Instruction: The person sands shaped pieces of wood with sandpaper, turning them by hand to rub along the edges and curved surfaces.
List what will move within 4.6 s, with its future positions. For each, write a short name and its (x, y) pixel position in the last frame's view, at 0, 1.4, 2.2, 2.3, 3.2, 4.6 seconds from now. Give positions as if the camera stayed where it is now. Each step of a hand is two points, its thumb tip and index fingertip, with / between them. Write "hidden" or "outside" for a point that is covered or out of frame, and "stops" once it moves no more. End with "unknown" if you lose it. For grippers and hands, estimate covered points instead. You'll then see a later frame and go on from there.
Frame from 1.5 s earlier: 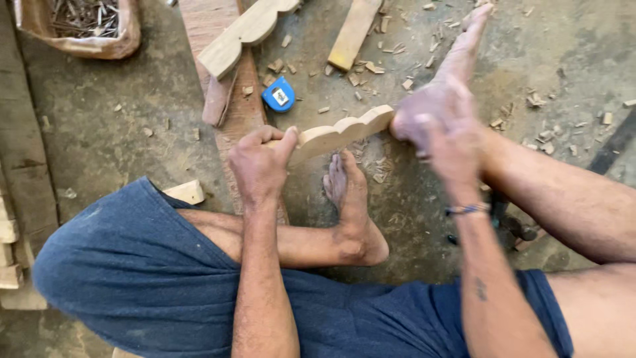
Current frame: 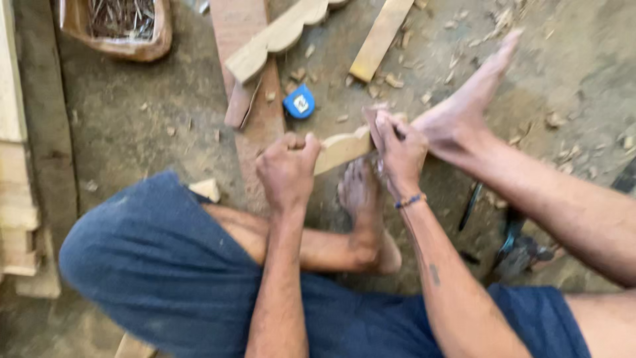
scalloped light wood piece: (348, 147) (354, 149) (353, 159) (355, 146) (365, 156) (364, 150)
folded reddish-brown sandpaper: (376, 125) (389, 112) (374, 122) (372, 123) hidden (403, 134)
left hand: (311, 129)/(306, 139) (323, 156)/(320, 159) (340, 156)/(329, 155) (341, 169)/(329, 172) (325, 137)/(331, 140) (339, 136)/(334, 149)
right hand: (380, 118)/(381, 112) (397, 131)/(396, 103) (375, 157)/(372, 116) (379, 149)/(371, 117) (370, 181)/(352, 139) (412, 155)/(400, 109)

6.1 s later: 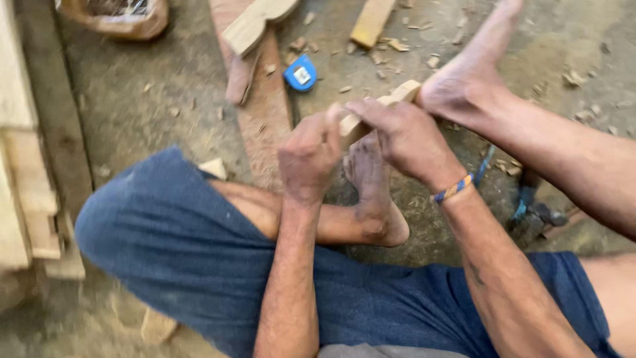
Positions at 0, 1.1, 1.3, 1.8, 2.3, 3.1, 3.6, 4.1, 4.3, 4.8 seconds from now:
scalloped light wood piece: (360, 121) (368, 110) (361, 119) (472, 111) (498, 166) (380, 162) (382, 149) (383, 152) (387, 158) (382, 163)
folded reddish-brown sandpaper: (364, 113) (393, 78) (397, 73) (462, 120) (485, 126) (405, 102) (382, 96) (395, 99) (395, 118) (391, 108)
left hand: (334, 119)/(330, 133) (344, 117)/(343, 94) (328, 108)/(330, 93) (379, 158)/(383, 138) (443, 198)/(467, 195) (369, 156)/(384, 149) (369, 151)/(383, 144) (369, 148)/(385, 139) (373, 157)/(388, 150) (375, 150)/(392, 149)
right hand: (378, 133)/(355, 110) (384, 133)/(362, 106) (414, 95)/(400, 70) (518, 93)/(461, 91) (543, 127)/(503, 119) (392, 169)/(370, 140) (397, 116)/(380, 88) (418, 114)/(393, 92) (413, 140)/(390, 111) (407, 111)/(389, 96)

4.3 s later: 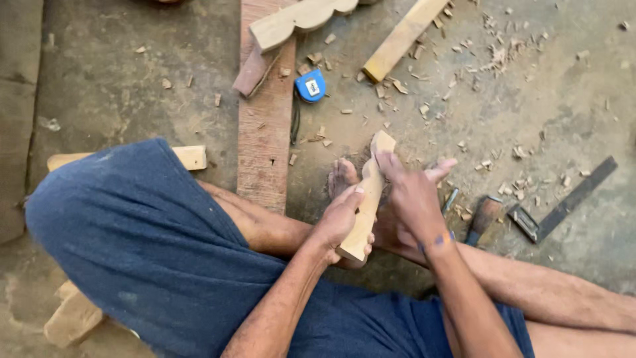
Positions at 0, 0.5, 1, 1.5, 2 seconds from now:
scalloped light wood piece: (369, 197) (366, 202) (366, 192) (355, 168) (356, 160)
folded reddish-brown sandpaper: (382, 162) (377, 151) (422, 136) (446, 142) (392, 148)
left hand: (358, 195)/(370, 190) (363, 189)/(375, 190) (365, 203)/(361, 185) (332, 178)/(326, 164) (341, 171)/(321, 158)
right hand: (394, 185)/(378, 155) (391, 157)/(376, 139) (419, 146)/(417, 122) (453, 139)/(454, 132) (388, 147)/(395, 146)

